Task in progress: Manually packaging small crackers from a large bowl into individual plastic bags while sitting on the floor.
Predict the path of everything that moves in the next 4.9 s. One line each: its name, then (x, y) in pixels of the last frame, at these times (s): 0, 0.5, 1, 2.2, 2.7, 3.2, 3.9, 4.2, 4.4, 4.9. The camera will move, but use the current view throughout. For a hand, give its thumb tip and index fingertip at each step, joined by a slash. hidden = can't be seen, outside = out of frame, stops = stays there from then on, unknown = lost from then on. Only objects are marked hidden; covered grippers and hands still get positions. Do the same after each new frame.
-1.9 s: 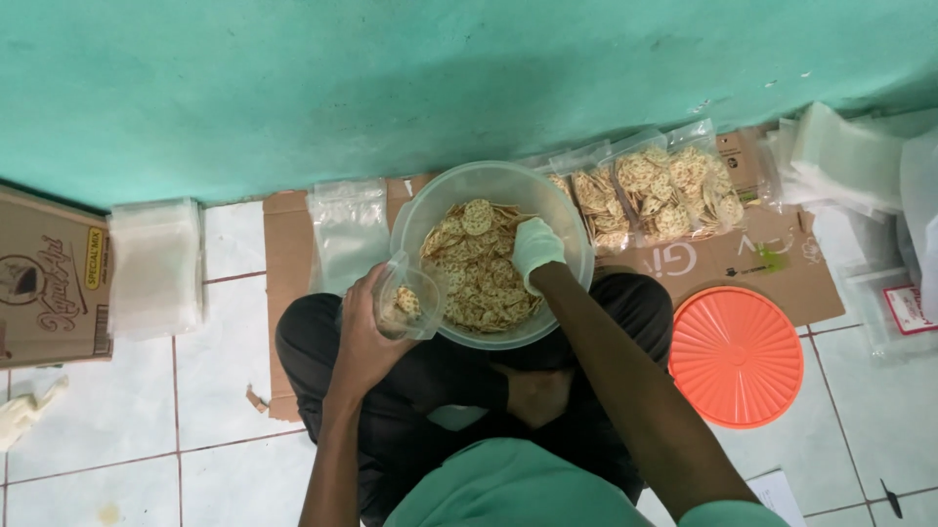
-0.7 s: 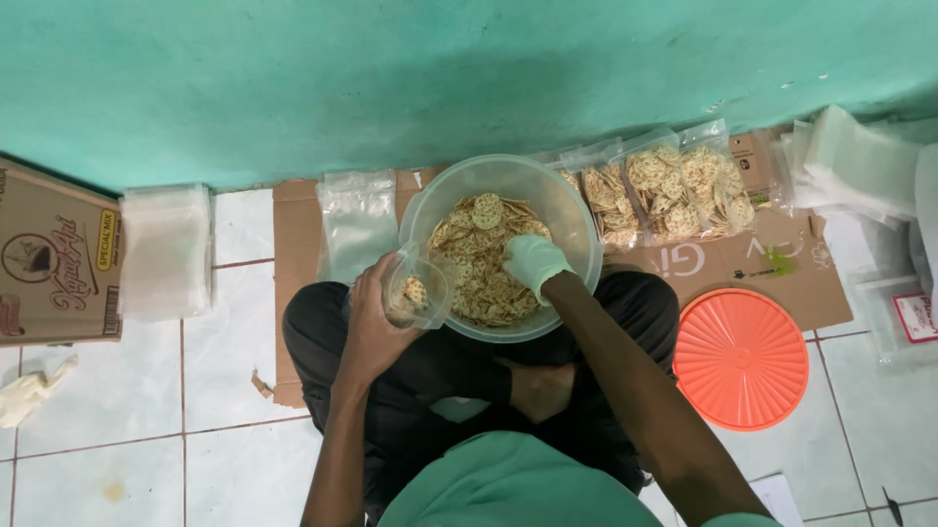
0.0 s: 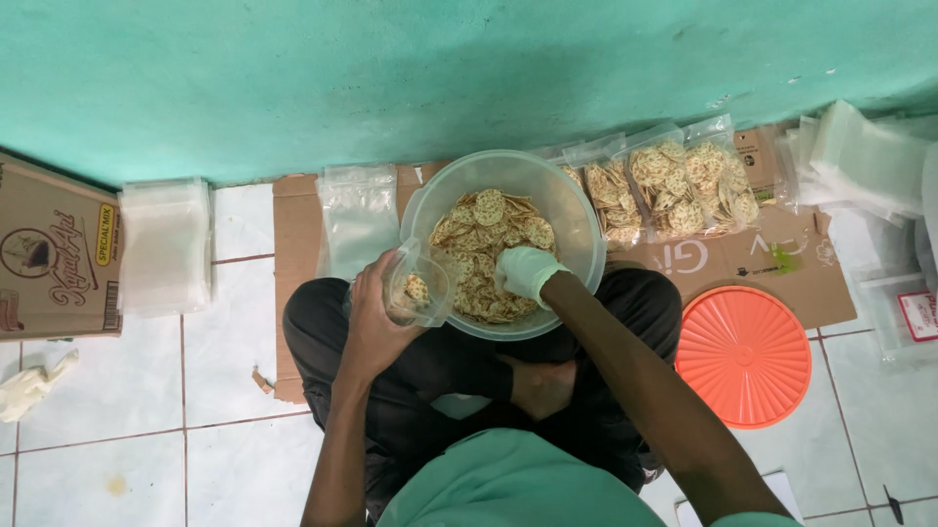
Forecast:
handful of round crackers: hidden (490, 272) (469, 270) (407, 302) hidden hidden hidden hidden hidden hidden
right hand: (498, 285)/(499, 279) (492, 263)/(489, 264) (478, 277)/(467, 257) (403, 305)/(406, 300) (405, 314)/(407, 310) (528, 266)/(531, 269) (538, 284)/(545, 287) (525, 295)/(539, 297) (513, 293)/(535, 294) (502, 258)/(506, 243)

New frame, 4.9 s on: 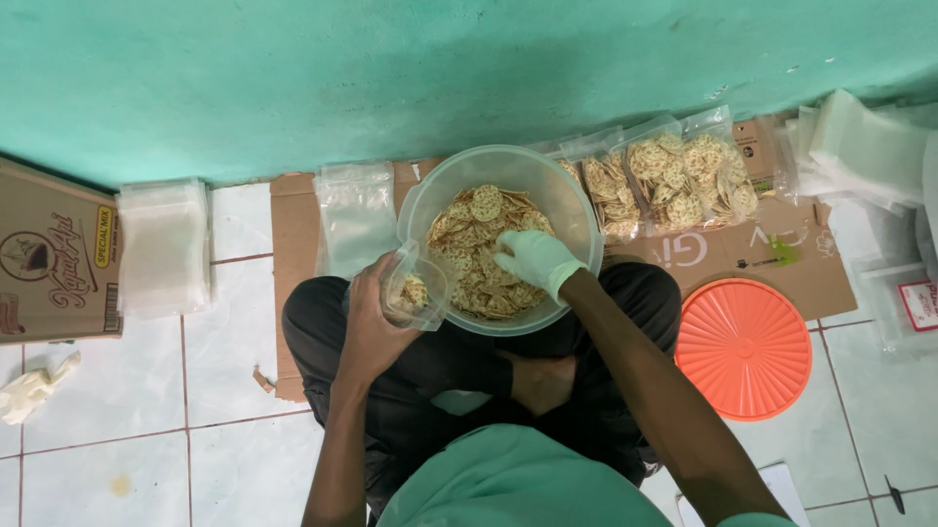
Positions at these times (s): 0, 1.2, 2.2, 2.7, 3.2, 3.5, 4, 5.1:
clear plastic bag partly filled with crackers: (413, 291) (415, 295) (416, 295) (407, 294) (404, 303) stops
handful of round crackers: hidden (503, 276) (494, 243) (440, 282) (410, 299) hidden hidden hidden
left hand: (436, 315)/(396, 252) (438, 318)/(399, 254) (444, 336)/(398, 255) (448, 337)/(392, 253) (446, 330)/(408, 260) stops
right hand: (498, 256)/(503, 241) (502, 273)/(502, 271) (493, 244)/(490, 229) (433, 284)/(432, 264) (417, 297)/(420, 283) (410, 302)/(416, 296) (398, 312)/(393, 300) (394, 304)/(391, 301)

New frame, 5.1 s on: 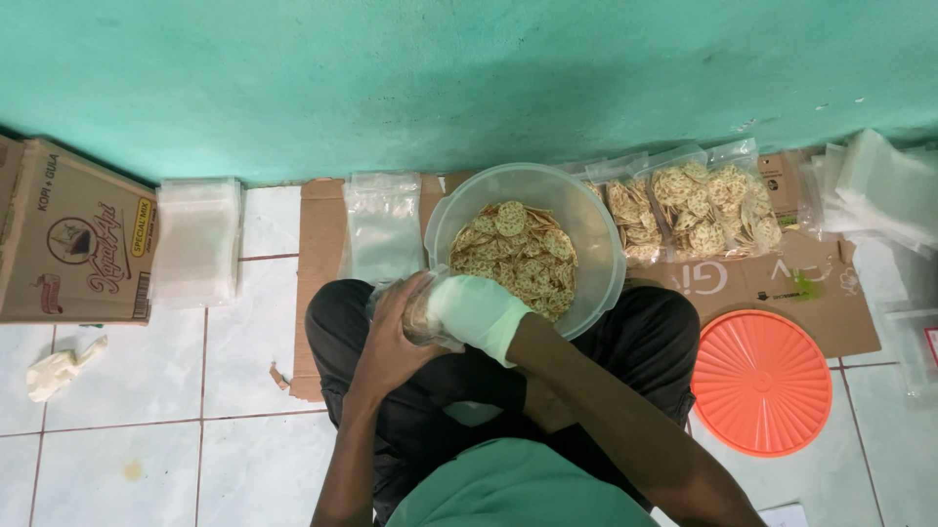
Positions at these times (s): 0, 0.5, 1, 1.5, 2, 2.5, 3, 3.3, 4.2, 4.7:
clear plastic bag partly filled with crackers: (421, 315) (434, 311) (429, 315) (432, 312) (428, 313) (438, 309) stops
right hand: (417, 313)/(414, 310) (466, 295)/(452, 299) (428, 307)/(430, 304) (437, 303)/(448, 299) (418, 303)/(429, 294) (461, 287)/(455, 280) (525, 318)/(505, 292) (529, 321)/(517, 307) (546, 317)/(496, 302) (540, 313)/(521, 293)

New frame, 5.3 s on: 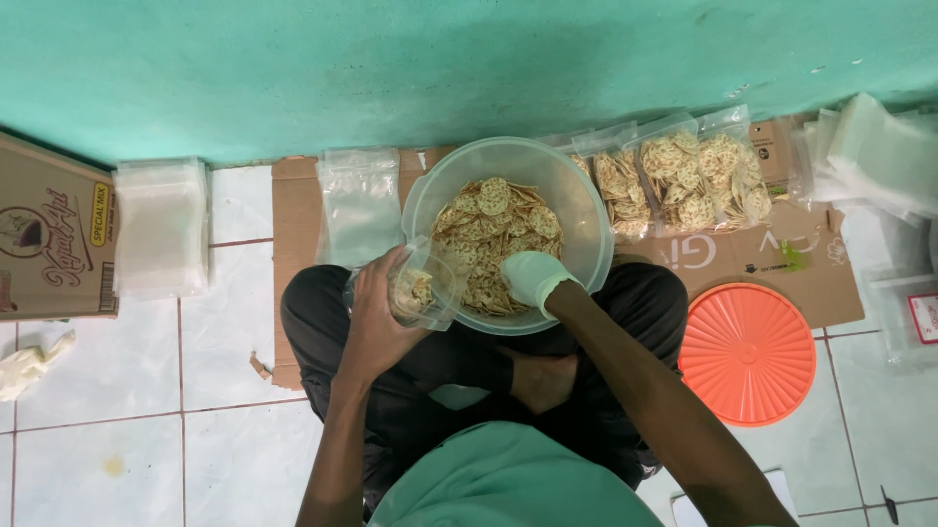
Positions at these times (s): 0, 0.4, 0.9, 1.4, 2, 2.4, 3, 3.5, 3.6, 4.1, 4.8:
clear plastic bag partly filled with crackers: (418, 288) (418, 286) (418, 289) (412, 293) (412, 296) (409, 299) stops
handful of round crackers: hidden (507, 251) (489, 248) (440, 285) (428, 287) (414, 295) hidden hidden hidden hidden hidden
right hand: (506, 285)/(517, 287) (501, 257)/(502, 252) (479, 244)/(479, 239) (439, 297)/(431, 285) (431, 285)/(428, 267) (424, 296)/(418, 280) (404, 306)/(418, 292) (395, 311)/(410, 299) (401, 310)/(413, 300) (412, 285)/(419, 269) (396, 303)/(408, 287)

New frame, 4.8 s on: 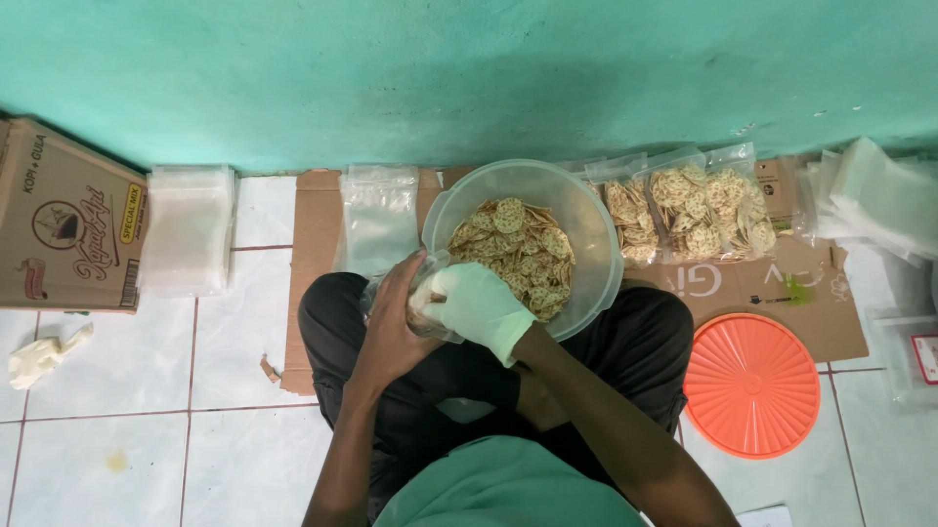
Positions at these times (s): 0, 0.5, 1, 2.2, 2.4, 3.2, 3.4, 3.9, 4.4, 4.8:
clear plastic bag partly filled with crackers: (421, 307) (422, 309) (424, 306) (440, 304) stops
right hand: (412, 308)/(424, 294) (416, 302)/(419, 296) (416, 311)/(421, 311) (530, 280)/(524, 277) (529, 305)/(512, 280) (508, 312)/(501, 287) (518, 315)/(506, 289) (512, 311)/(512, 293) (518, 286)/(510, 274) (512, 272)/(512, 253)

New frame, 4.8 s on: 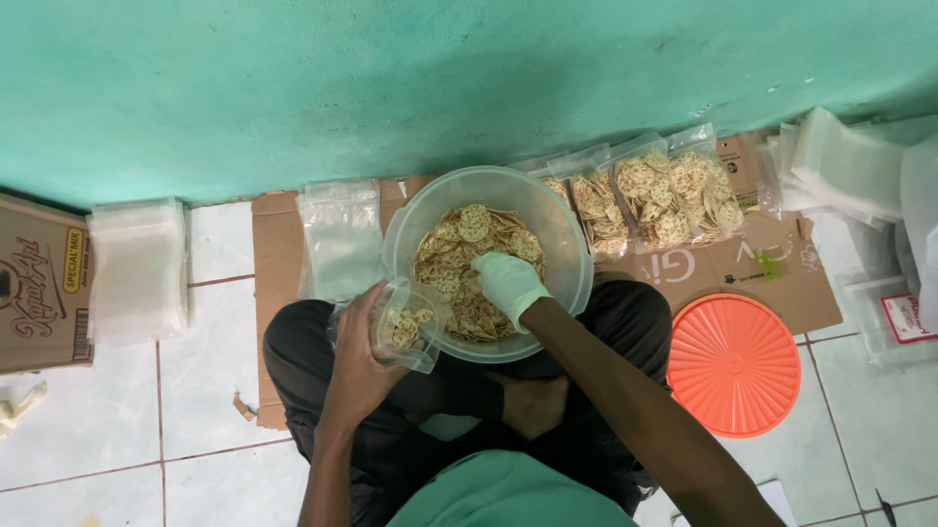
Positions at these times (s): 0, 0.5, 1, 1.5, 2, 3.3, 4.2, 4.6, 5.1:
handful of round crackers: (476, 274) (469, 256) (406, 317) (400, 328) hidden hidden hidden hidden hidden
handful of round crackers: hidden hidden hidden hidden hidden hidden hidden (487, 308) (479, 288)
left hand: (425, 346)/(386, 282) (436, 371)/(388, 282) (428, 358)/(378, 290) (431, 359)/(395, 292) (441, 371)/(397, 296) (431, 356)/(384, 284) stops
right hand: (478, 280)/(477, 260) (473, 259)/(470, 246) (412, 326)/(400, 309) (408, 325)/(400, 305) (394, 360)/(380, 343) (515, 288)/(522, 282) (506, 327)/(515, 322) (491, 315)/(491, 312) (481, 287)/(477, 280)

